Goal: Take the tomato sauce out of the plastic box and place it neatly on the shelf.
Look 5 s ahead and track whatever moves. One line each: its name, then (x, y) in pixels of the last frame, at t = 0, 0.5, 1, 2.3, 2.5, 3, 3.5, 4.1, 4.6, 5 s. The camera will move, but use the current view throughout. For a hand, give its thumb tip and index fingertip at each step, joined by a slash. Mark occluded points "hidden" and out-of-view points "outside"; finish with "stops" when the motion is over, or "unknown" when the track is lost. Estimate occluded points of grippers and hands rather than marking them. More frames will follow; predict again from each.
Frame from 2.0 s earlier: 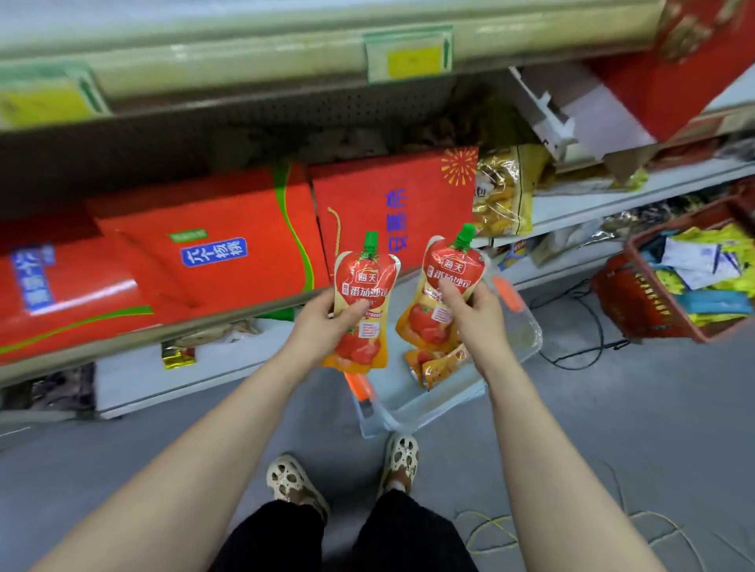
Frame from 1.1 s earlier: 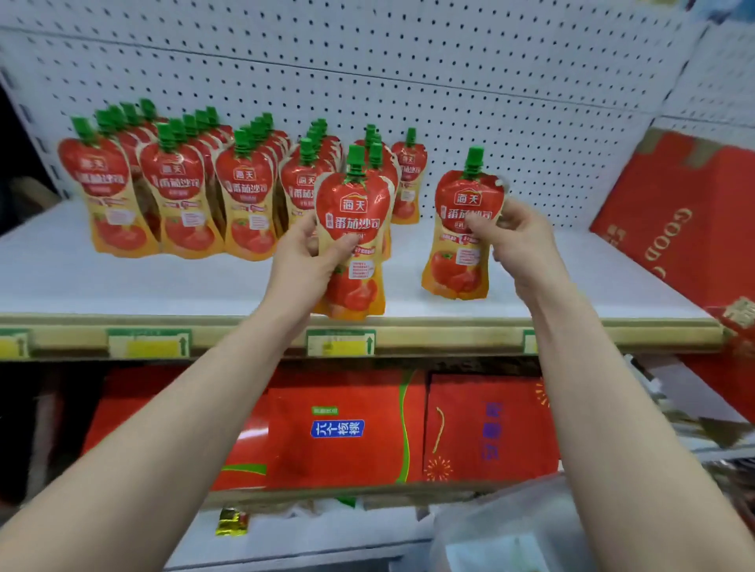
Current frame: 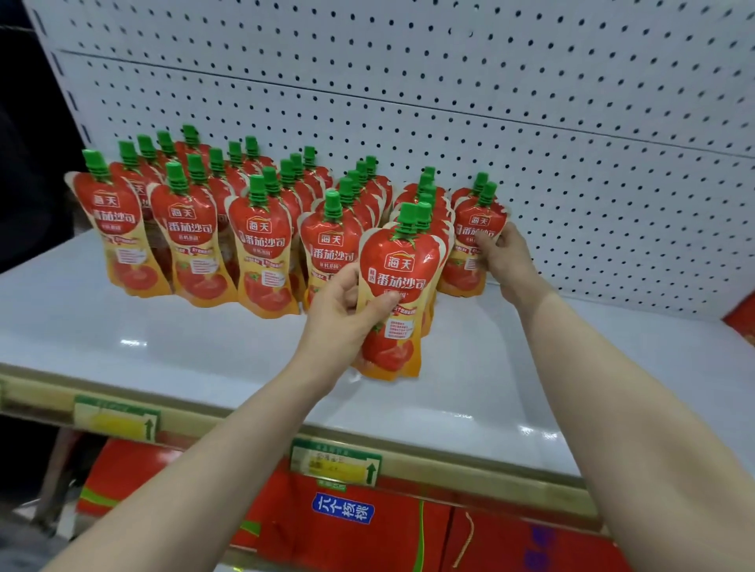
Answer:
red tomato sauce pouch with green cap: (396, 301) (429, 329) (527, 305) (478, 261) stops
left hand: (398, 294)/(392, 269) (434, 321)/(427, 294) (485, 360)/(483, 328) (490, 338)/(498, 318) (504, 432)/(522, 422) outside outside outside outside outside
right hand: (477, 233)/(483, 228) (469, 267)/(454, 286) (555, 258)/(549, 281) (566, 321)/(555, 315) (632, 485)/(616, 466) outside outside outside outside outside

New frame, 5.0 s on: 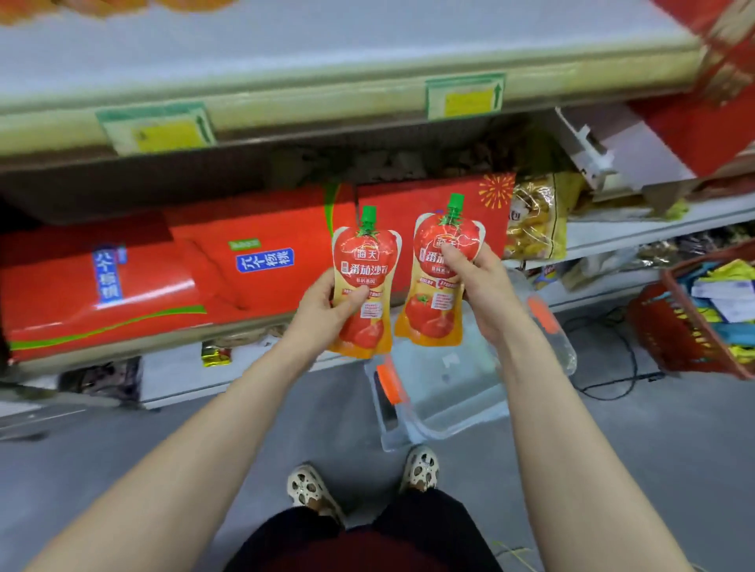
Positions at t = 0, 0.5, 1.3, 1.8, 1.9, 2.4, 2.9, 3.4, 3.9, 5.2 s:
red tomato sauce pouch with green cap: (440, 278) outside outside outside outside outside hidden hidden hidden hidden
red tomato sauce pouch with green cap: (363, 290) (100, 2) outside outside outside outside outside outside outside outside
left hand: (365, 290)/(364, 272) (133, 23)/outside outside outside outside outside outside outside outside outside
right hand: (441, 249)/(437, 241) outside outside outside outside outside outside outside outside outside

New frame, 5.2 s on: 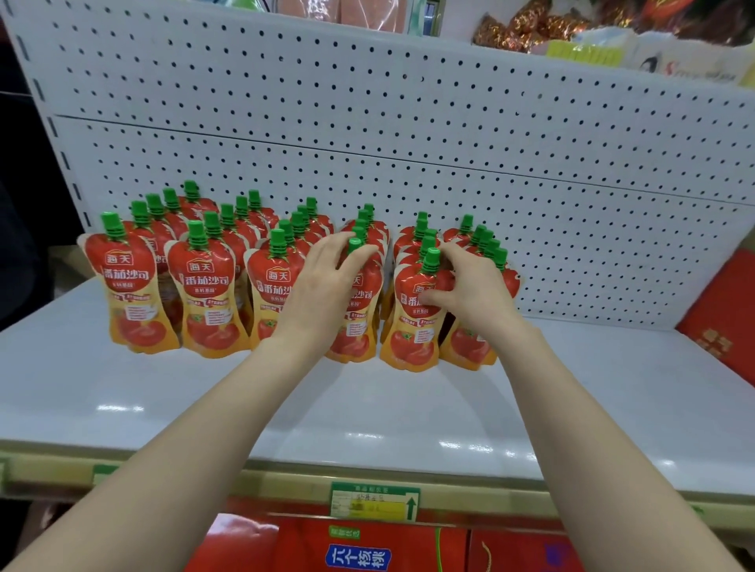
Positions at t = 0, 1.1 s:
left hand: (342, 291)/(365, 245) (273, 282)/(277, 241)
right hand: (416, 296)/(431, 258) (342, 271)/(361, 263)

